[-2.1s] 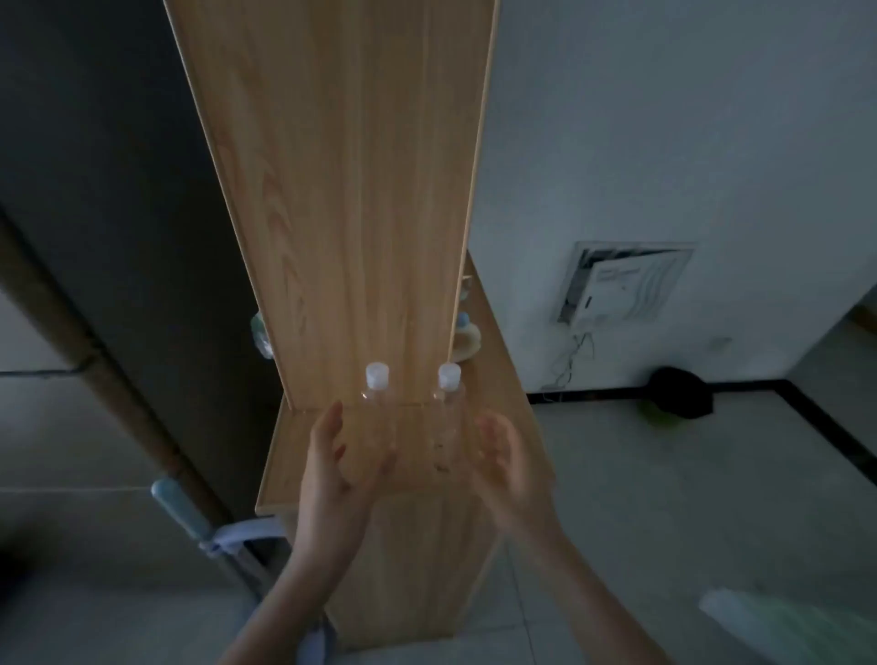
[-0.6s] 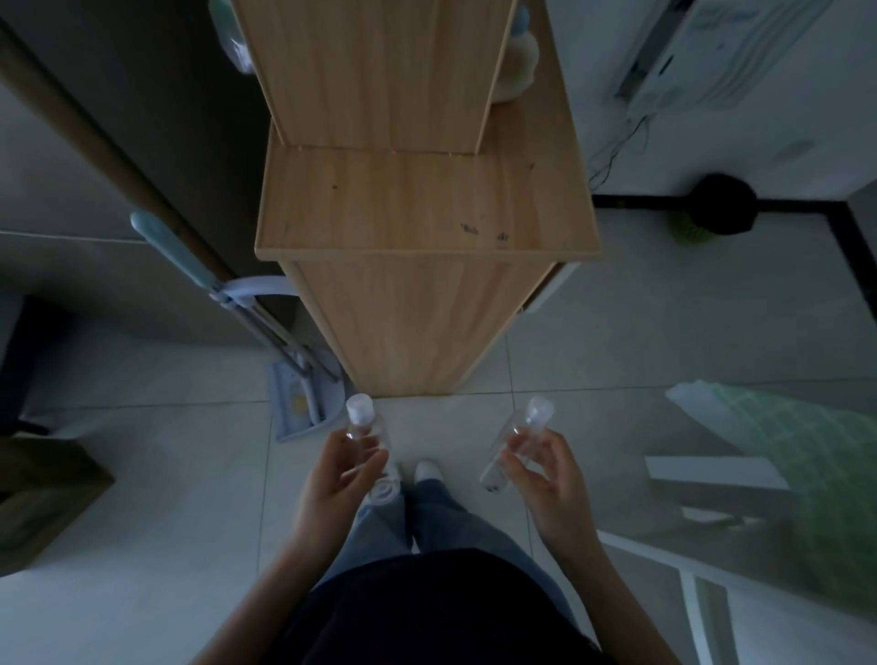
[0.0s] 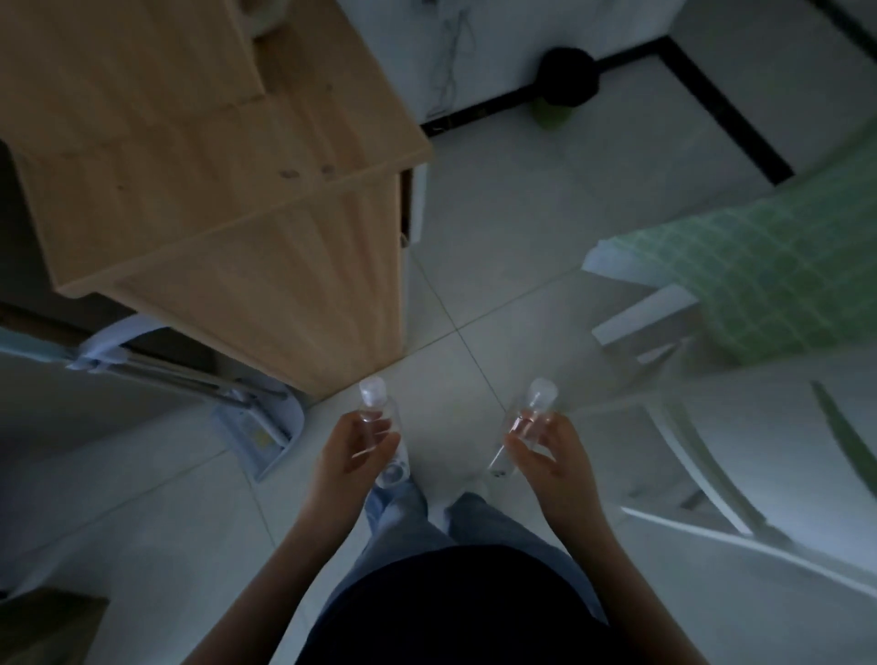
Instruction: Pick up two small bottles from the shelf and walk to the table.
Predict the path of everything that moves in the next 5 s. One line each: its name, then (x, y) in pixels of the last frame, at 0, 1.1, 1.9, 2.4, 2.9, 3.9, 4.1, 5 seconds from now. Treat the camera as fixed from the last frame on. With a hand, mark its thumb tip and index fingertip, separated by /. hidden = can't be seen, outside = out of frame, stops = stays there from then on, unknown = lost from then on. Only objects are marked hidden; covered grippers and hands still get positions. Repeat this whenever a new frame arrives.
small clear plastic bottle: (384, 436) outside outside outside outside outside outside outside
small clear plastic bottle: (519, 432) outside outside outside outside outside outside outside
small white bottle cap: (373, 391) outside outside outside outside outside outside outside
small white bottle cap: (541, 394) outside outside outside outside outside outside outside
left hand: (391, 437)/(384, 423) outside outside outside outside outside outside outside
right hand: (503, 437)/(517, 428) outside outside outside outside outside outside outside

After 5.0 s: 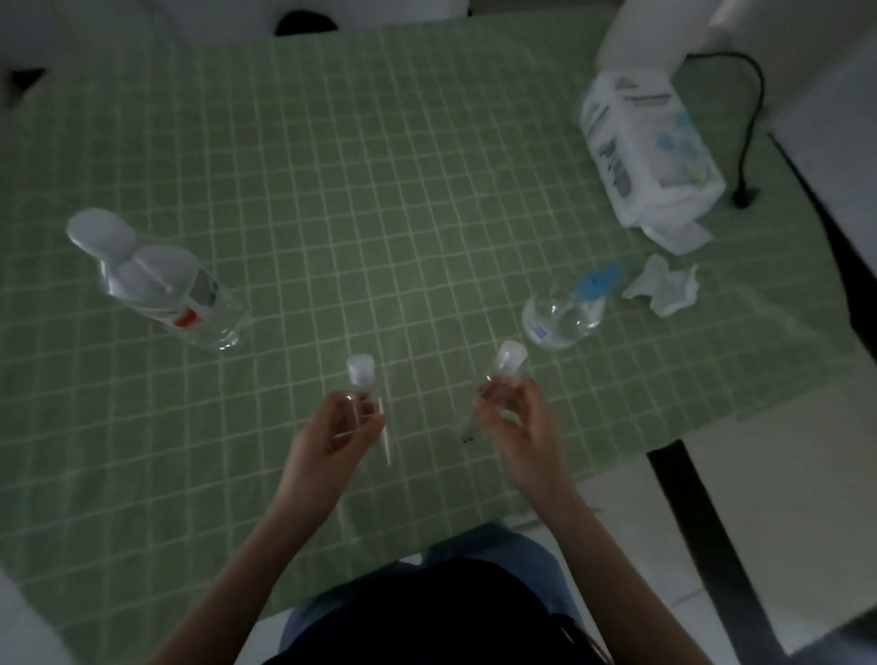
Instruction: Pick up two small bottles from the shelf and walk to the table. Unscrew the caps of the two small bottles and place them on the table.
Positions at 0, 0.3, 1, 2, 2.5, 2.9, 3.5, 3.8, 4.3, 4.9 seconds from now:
small clear plastic bottle: (367, 417) (431, 381) (415, 327) (425, 347) stops
small clear plastic bottle: (489, 398) (529, 356) (470, 292) (478, 387) (471, 405) (481, 420) (483, 438) (478, 434) (475, 434) (471, 433)
small white bottle cap: (360, 369) (420, 349) (408, 294) stops
small white bottle cap: (511, 357) (530, 317) (481, 259) (494, 361) (505, 410) (509, 415) (509, 421) (502, 413) (501, 421) (502, 427)
left hand: (378, 421)/(375, 406) (436, 386)/(432, 376) (423, 324)/(408, 301) (502, 410)/(474, 369) (493, 423)/(459, 384) (503, 439)/(477, 419) (505, 458)/(474, 428) (501, 454)/(471, 424) (497, 454)/(466, 423) (493, 454)/(461, 418)
right hand: (471, 405)/(481, 389) (517, 364)/(513, 344) (459, 305)/(458, 277) (469, 408)/(466, 382) (497, 391)/(489, 381) (498, 405)/(489, 395) (501, 419)/(488, 397) (491, 412)/(483, 403) (498, 417)/(479, 405) (497, 419)/(478, 406)

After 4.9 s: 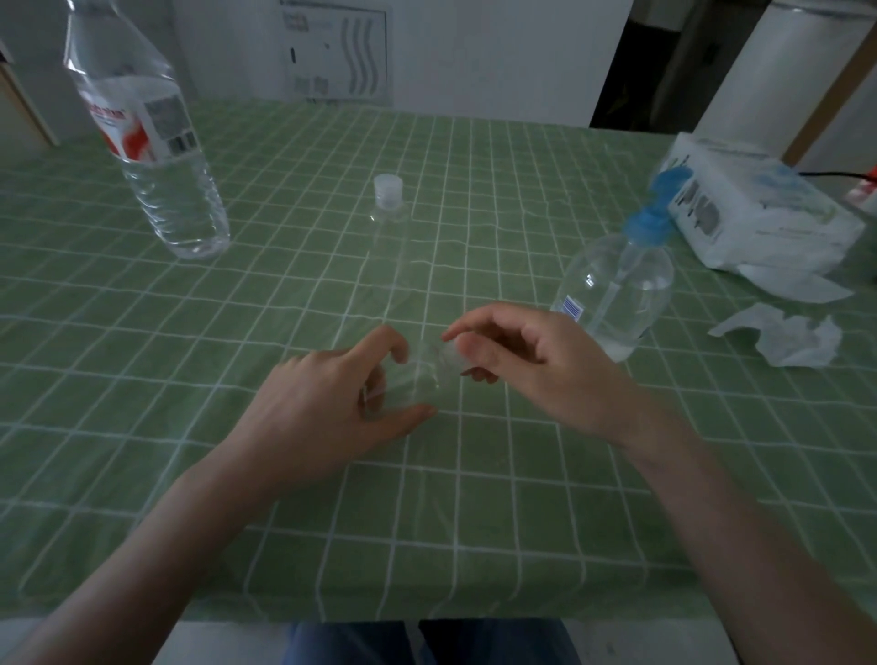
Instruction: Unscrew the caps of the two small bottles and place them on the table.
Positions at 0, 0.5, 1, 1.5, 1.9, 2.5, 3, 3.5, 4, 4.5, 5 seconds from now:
small clear plastic bottle: (411, 378) (408, 380) (397, 367) (387, 415) (394, 425) (399, 429) (403, 403) (428, 278) (441, 270) stops
small white bottle cap: (458, 354) (463, 356) (495, 616) (464, 644) (446, 660) outside (470, 610) (486, 297) (484, 307) (481, 314) (481, 314)
left hand: (434, 415)/(408, 364) (429, 414)/(404, 364) (420, 399)/(388, 358) (413, 424)/(376, 379) (421, 432)/(382, 381) (425, 432)/(388, 381) (434, 403)/(390, 359) (439, 279)/(423, 253) (454, 280)/(427, 246) (380, 284)/(358, 272) (406, 245)/(380, 233)
right hand: (453, 343)/(434, 338) (452, 354)/(431, 319) (429, 535)/(425, 398) (462, 652)/outside (448, 639)/(440, 614) outside/(412, 646) (451, 590)/(425, 523) (464, 300)/(479, 297) (470, 309)/(478, 287) (468, 319)/(485, 281) (475, 351)/(473, 322)

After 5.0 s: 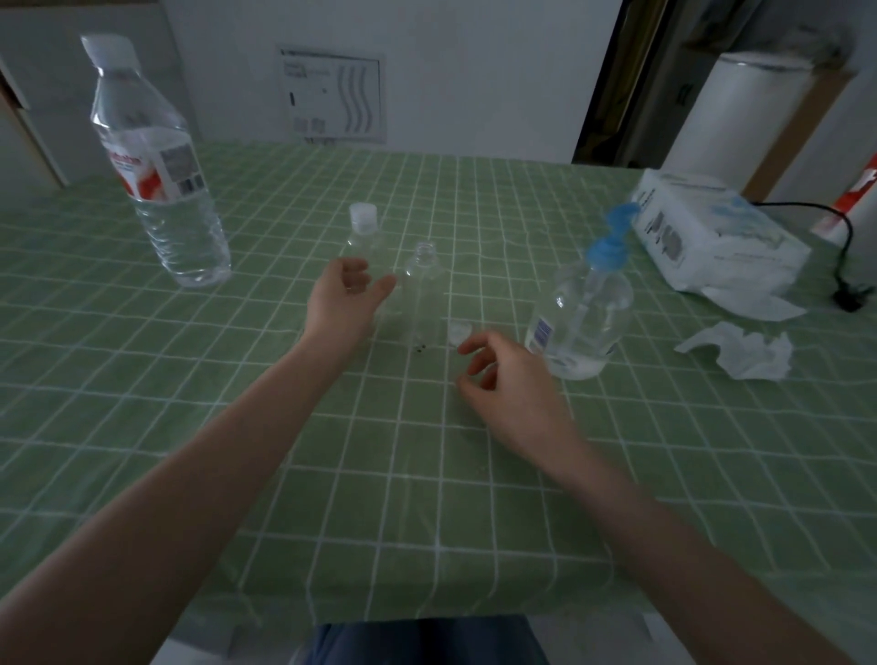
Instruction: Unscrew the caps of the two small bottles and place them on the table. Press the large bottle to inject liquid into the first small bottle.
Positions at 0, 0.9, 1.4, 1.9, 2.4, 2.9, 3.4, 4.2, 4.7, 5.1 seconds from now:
small clear plastic bottle: (366, 269) (387, 417) (386, 422) (388, 424) (396, 424) (393, 425) (361, 362) (371, 342) (548, 290) (587, 265)
small white bottle cap: (363, 218) (434, 381) (433, 392) (434, 393) (441, 396) (446, 394) (466, 364) (449, 384) (461, 383) (472, 382)
left hand: (393, 273)/(369, 262) (417, 443)/(387, 418) (409, 450)/(379, 413) (413, 453)/(379, 414) (422, 456)/(388, 415) (418, 456)/(383, 414) (393, 390)/(381, 362) (384, 353)/(387, 329) (565, 300)/(547, 298) (590, 279)/(581, 284)
right hand: (456, 368)/(454, 342) (419, 374)/(420, 385) (421, 386)/(419, 391) (422, 396)/(416, 378) (436, 373)/(429, 389) (439, 394)/(420, 377) (454, 369)/(459, 346) (430, 396)/(442, 352) (645, 304)/(625, 303) (653, 202)/(628, 211)

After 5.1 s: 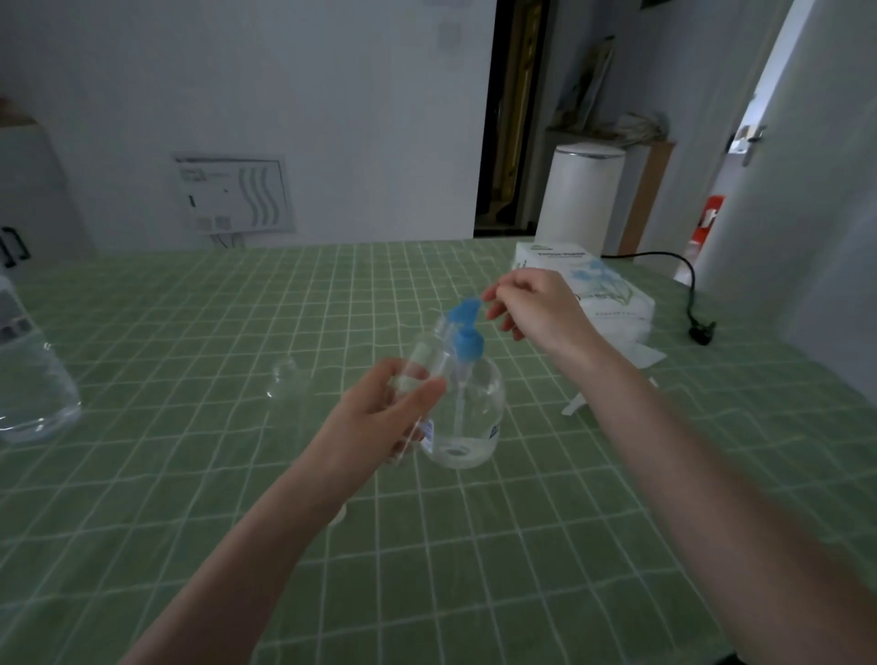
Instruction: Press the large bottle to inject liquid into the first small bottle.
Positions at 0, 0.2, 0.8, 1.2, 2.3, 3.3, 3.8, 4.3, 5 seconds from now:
right hand: (501, 289)/(480, 299) (462, 268)/(445, 284) (417, 274)/(420, 316) (422, 280)/(426, 318) (421, 291)/(421, 324) (421, 306)/(418, 331) (418, 299)/(415, 316) (421, 298)/(421, 313) (416, 299)/(415, 318)

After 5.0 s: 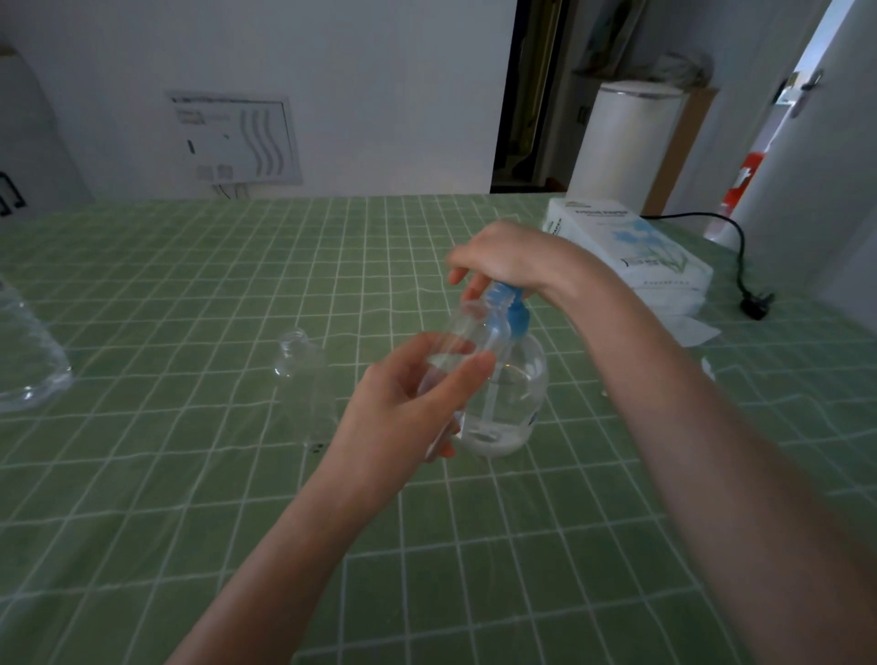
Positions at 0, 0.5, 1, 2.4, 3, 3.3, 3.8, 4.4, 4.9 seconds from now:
right hand: (446, 261)/(443, 284) (447, 274)/(454, 290) (446, 274)/(440, 292) (440, 261)/(444, 286) (446, 275)/(445, 293) (444, 265)/(444, 285) (448, 261)/(450, 276) (450, 242)/(451, 265) (426, 211)/(441, 275)

